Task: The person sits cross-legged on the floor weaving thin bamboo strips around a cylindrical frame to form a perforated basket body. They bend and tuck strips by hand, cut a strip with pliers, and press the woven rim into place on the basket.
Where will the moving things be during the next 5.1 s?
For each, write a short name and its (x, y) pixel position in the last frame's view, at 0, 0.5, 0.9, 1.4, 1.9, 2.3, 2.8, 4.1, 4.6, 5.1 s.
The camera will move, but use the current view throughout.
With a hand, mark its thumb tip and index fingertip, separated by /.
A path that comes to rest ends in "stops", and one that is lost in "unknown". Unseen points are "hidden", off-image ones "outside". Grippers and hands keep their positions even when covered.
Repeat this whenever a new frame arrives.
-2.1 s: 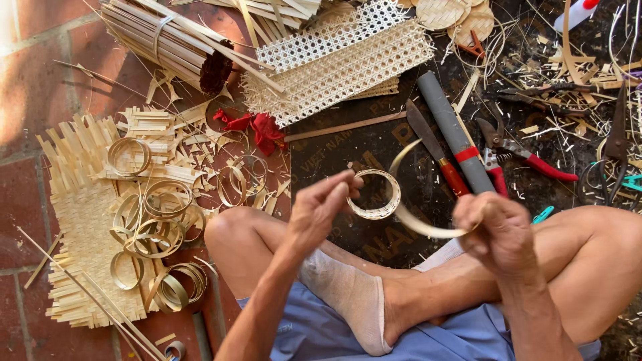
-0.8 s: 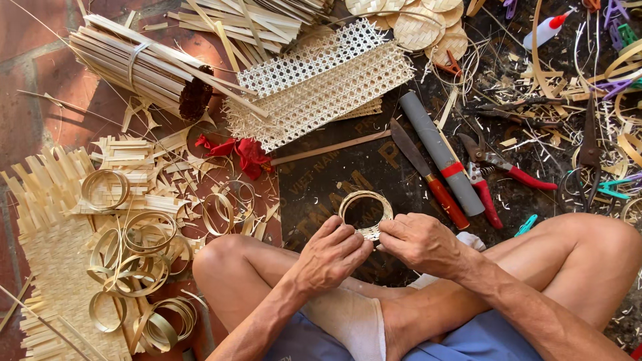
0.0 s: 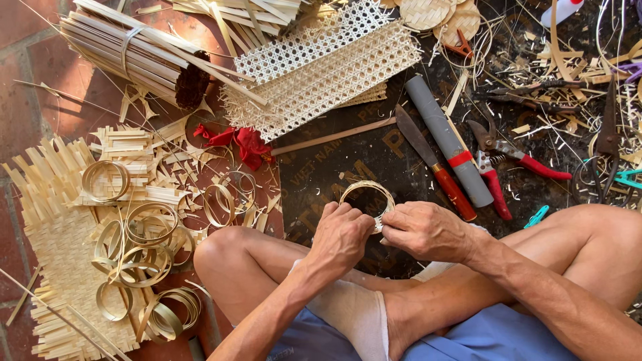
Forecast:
left hand: (371, 227)/(371, 228) (355, 239)/(363, 231) (357, 243)/(364, 233) (365, 238)/(351, 237) (365, 237)/(352, 235) (359, 242)/(362, 234) (359, 246)/(372, 234) (361, 236)/(379, 228) (343, 198)/(340, 178) (342, 199)/(341, 188)
right hand: (393, 241)/(390, 231) (392, 241)/(389, 230) (389, 245)/(388, 233) (382, 237)/(377, 224) (377, 225)/(380, 225) (387, 231)/(387, 227) (387, 239)/(387, 229) (362, 190)/(366, 174) (398, 193)/(389, 178) (400, 183)/(394, 179)

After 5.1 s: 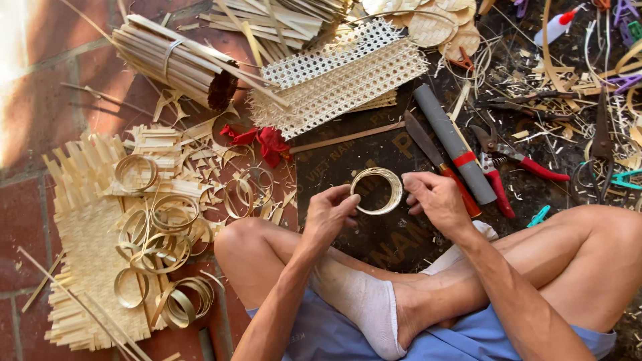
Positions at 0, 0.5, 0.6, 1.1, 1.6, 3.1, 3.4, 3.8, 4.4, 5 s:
gray pipe with red tape: (453, 144) (453, 144) (453, 144) (453, 144) (453, 144) (453, 144) (453, 144) (452, 148) (384, 295) (391, 301)
flat pale bamboo strip: hidden hidden hidden hidden hidden (389, 243) (518, 218) (553, 226) (504, 271) (508, 275)
left hand: (354, 198)/(352, 189) (364, 188)/(351, 188) (365, 180)/(357, 166) (365, 175)/(363, 175) (350, 176)/(332, 151) (355, 195)/(369, 188) (439, 138)/(433, 135) (465, 95)/(443, 99) (358, 268)/(388, 266) (379, 287)/(396, 278)
right hand: (408, 183)/(403, 181) (390, 177)/(398, 160) (381, 176)/(388, 158) (385, 169)/(385, 170) (375, 134)/(379, 125) (415, 272)/(405, 267) (490, 243)/(486, 244) (518, 239)/(516, 237) (489, 271)/(477, 266) (481, 275)/(467, 270)

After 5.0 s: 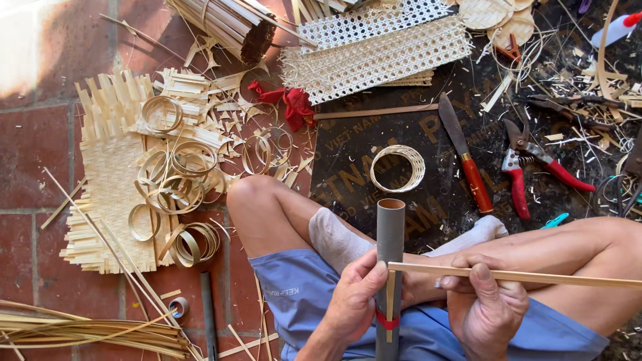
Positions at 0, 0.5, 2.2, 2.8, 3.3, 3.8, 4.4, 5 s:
gray pipe with red tape: (389, 281) (384, 283) (385, 295) (367, 302) (403, 287) (356, 225) (307, 256) (307, 256)
flat pale bamboo strip: (514, 276) (503, 296) (415, 340) (451, 277) (527, 161) hidden hidden hidden
tan bamboo strip: hidden hidden hidden hidden hidden hidden (312, 188) (413, 235)
left hand: (382, 264)/(399, 259) (373, 265)/(392, 264) (360, 284)/(395, 297) (334, 295)/(384, 302) (375, 295)/(375, 282) (324, 198)/(326, 194) (237, 168)/(259, 151) (420, 231)/(431, 234)
right hand: (485, 272)/(472, 264) (475, 287)/(473, 281) (402, 271)/(410, 286) (497, 266)/(473, 256) (539, 156)/(520, 152) outside (355, 208)/(354, 218) (450, 140)/(465, 121)

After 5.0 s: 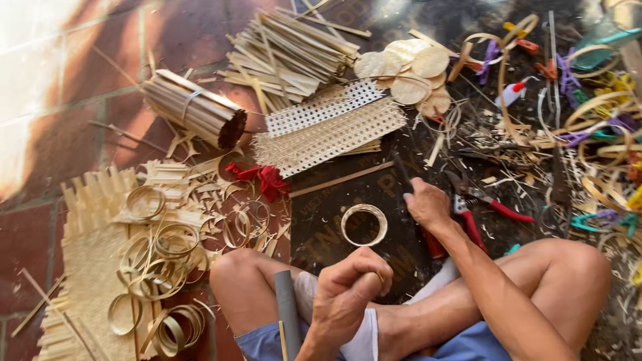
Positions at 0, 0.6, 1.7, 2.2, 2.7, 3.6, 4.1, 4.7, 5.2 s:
knife with red handle: (416, 204) (449, 356) outside outside outside (468, 322) (504, 254) (436, 215) (410, 192)
tan bamboo strip: (373, 280) (353, 285) (339, 293) (335, 296) (342, 312) (273, 313) (240, 295) (236, 275) (288, 278)
thin bamboo sliver: hidden hidden hidden hidden hidden (393, 286) (425, 220) hidden hidden
left hand: (378, 275)/(387, 276) (412, 337)/(414, 324) outside/(410, 345) outside/(404, 358) outside (184, 360)/(195, 343) (203, 295)/(220, 282) (219, 274)/(212, 254) (253, 258)/(257, 250)
right hand: (403, 191)/(412, 174) outside/(437, 339) outside outside outside (493, 311)/(477, 329) (331, 346)/(327, 327) (416, 190)/(423, 171) (401, 204)/(401, 184)

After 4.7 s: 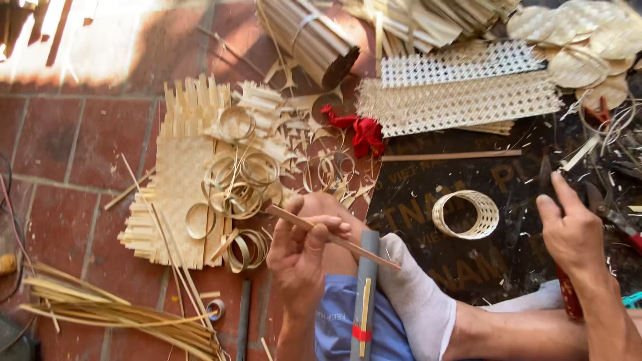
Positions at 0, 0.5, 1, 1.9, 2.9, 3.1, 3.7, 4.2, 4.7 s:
gray pipe with red tape: (365, 297) (365, 297) (367, 277) (419, 334) (431, 335) outside (451, 332) (448, 323) outside
knife with red handle: (559, 236) (537, 201) (555, 235) stops
tan bamboo strip: (334, 238) (384, 257) (512, 288) outside (441, 332) outside (465, 336) (449, 322) outside
left hand: (318, 231)/(313, 207) (351, 224)/(356, 216) (389, 266)/(371, 243) (402, 320)/(434, 323) (420, 326)/(445, 301) outside outside/(467, 326) (452, 344)/(453, 306) outside
right hand: (540, 199)/(556, 179) (514, 209)/(524, 187) (495, 280)/(484, 249) outside outside outside (487, 314)/(482, 292) (465, 340)/(478, 327) outside

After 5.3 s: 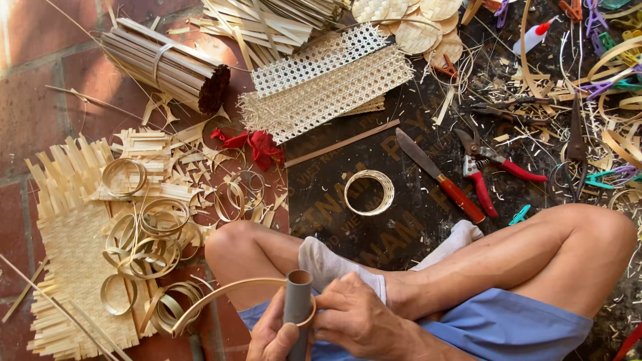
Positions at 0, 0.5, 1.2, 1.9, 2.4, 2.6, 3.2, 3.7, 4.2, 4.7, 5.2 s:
gray pipe with red tape: (297, 315) (220, 329) hidden hidden hidden hidden hidden hidden hidden hidden hidden
knife with red handle: (440, 178) (440, 178) (431, 166) (426, 322) (419, 333) (424, 332) hidden hidden hidden (433, 227) (432, 158)
tan bamboo strip: (246, 282) (311, 256) (319, 271) (377, 314) (389, 325) (392, 327) (411, 322) (413, 323) (411, 303) (289, 189) (371, 124)
left hand: (283, 326)/(300, 290) (223, 323)/(223, 316) (323, 281)/(317, 257) (366, 326)/(370, 296) (376, 335)/(379, 305) (380, 340)/(384, 311) (398, 319)/(397, 292) (398, 298)/(387, 277) (383, 262)/(375, 249) (316, 183)/(322, 159) (340, 115)/(337, 116)
right hand: (320, 338)/(319, 317) (313, 326)/(319, 310) (406, 168)/(418, 147) (421, 312)/(405, 301) (392, 334)/(375, 326) (372, 337)/(354, 327) (370, 330)/(349, 314) (397, 325)/(370, 305) (406, 309)/(389, 276) (421, 175)/(418, 146) (489, 109)/(479, 93)

